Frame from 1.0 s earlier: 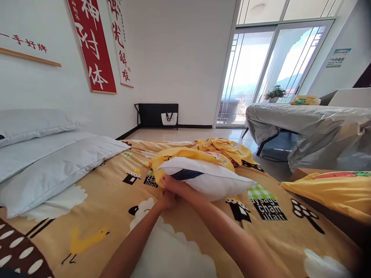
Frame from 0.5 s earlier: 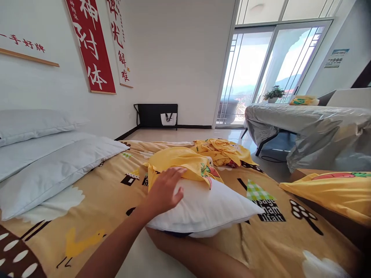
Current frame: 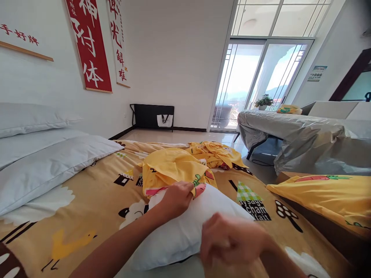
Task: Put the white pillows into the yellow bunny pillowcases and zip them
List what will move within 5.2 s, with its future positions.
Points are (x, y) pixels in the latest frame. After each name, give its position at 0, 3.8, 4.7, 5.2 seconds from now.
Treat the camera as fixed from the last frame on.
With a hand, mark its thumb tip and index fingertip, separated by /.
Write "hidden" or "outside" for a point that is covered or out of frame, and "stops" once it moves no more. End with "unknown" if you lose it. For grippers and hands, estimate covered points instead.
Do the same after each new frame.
yellow bunny pillowcase: (177, 170) (176, 181) (171, 171) (172, 178)
left hand: (189, 190)/(191, 194) (107, 146)/(112, 155) (164, 169)/(170, 158) (134, 180)/(135, 172)

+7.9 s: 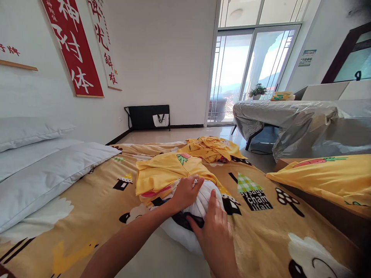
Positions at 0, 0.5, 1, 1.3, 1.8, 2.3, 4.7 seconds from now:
white pillow with dark patch: (191, 216) (189, 212) (181, 212) (179, 211) (180, 196) (187, 192) (209, 144)
yellow bunny pillowcase: (174, 171) (174, 171) (174, 169) (174, 167) (173, 164) (171, 167) (194, 99)
left hand: (204, 177)/(203, 184) (180, 183)/(181, 183) (161, 185)/(163, 183) (167, 175)/(168, 176) (146, 193)/(148, 194) (166, 193)/(164, 206) (195, 116)/(180, 142)
right hand: (191, 209)/(213, 189) (196, 214)/(191, 191) (190, 212)/(178, 193) (182, 199)/(170, 183) (190, 178)/(184, 173) (184, 179)/(182, 177) (178, 122)/(183, 107)

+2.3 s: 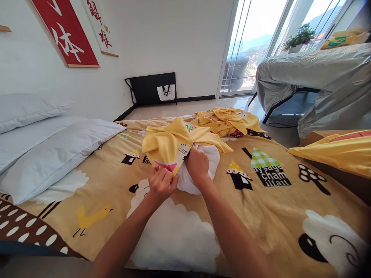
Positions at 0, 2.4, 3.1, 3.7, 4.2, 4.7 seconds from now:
white pillow with dark patch: (194, 170) (228, 110) (208, 117) (189, 141) (185, 152) (200, 145)
yellow bunny pillowcase: (174, 143) hidden (204, 32) (112, 118) (171, 157) (203, 166)
right hand: (191, 155)/(188, 153) (182, 80)/(191, 52) (177, 124)/(175, 111) (165, 125)/(162, 111) (240, 147)/(238, 136) (265, 142)/(244, 137)

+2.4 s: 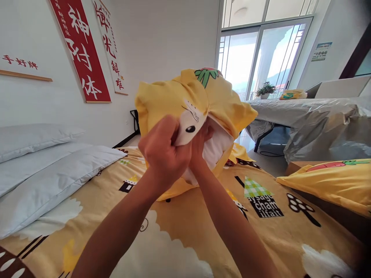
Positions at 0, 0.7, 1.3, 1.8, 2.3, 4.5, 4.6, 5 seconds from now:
white pillow with dark patch: (210, 148) (199, 150) (183, 170) (181, 180) (194, 173) (170, 169) (172, 185) (175, 185)
yellow bunny pillowcase: (188, 108) (183, 126) (142, 157) (170, 183) (194, 193) (175, 203) (171, 218) (175, 219)
left hand: (189, 124)/(174, 150) (178, 130)/(167, 151) (214, 134)/(207, 140) (214, 165)/(212, 167) unknown
right hand: (178, 127)/(183, 112) (175, 155)/(173, 145) (165, 157)/(163, 146) (227, 175)/(224, 166) (244, 172)/(228, 168) unknown

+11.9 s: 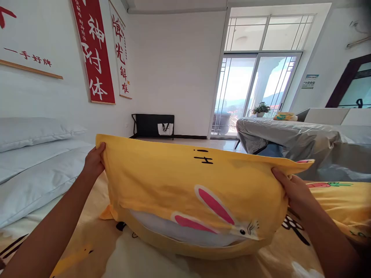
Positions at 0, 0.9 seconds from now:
right hand: (271, 171)/(272, 171) (277, 168)/(281, 163)

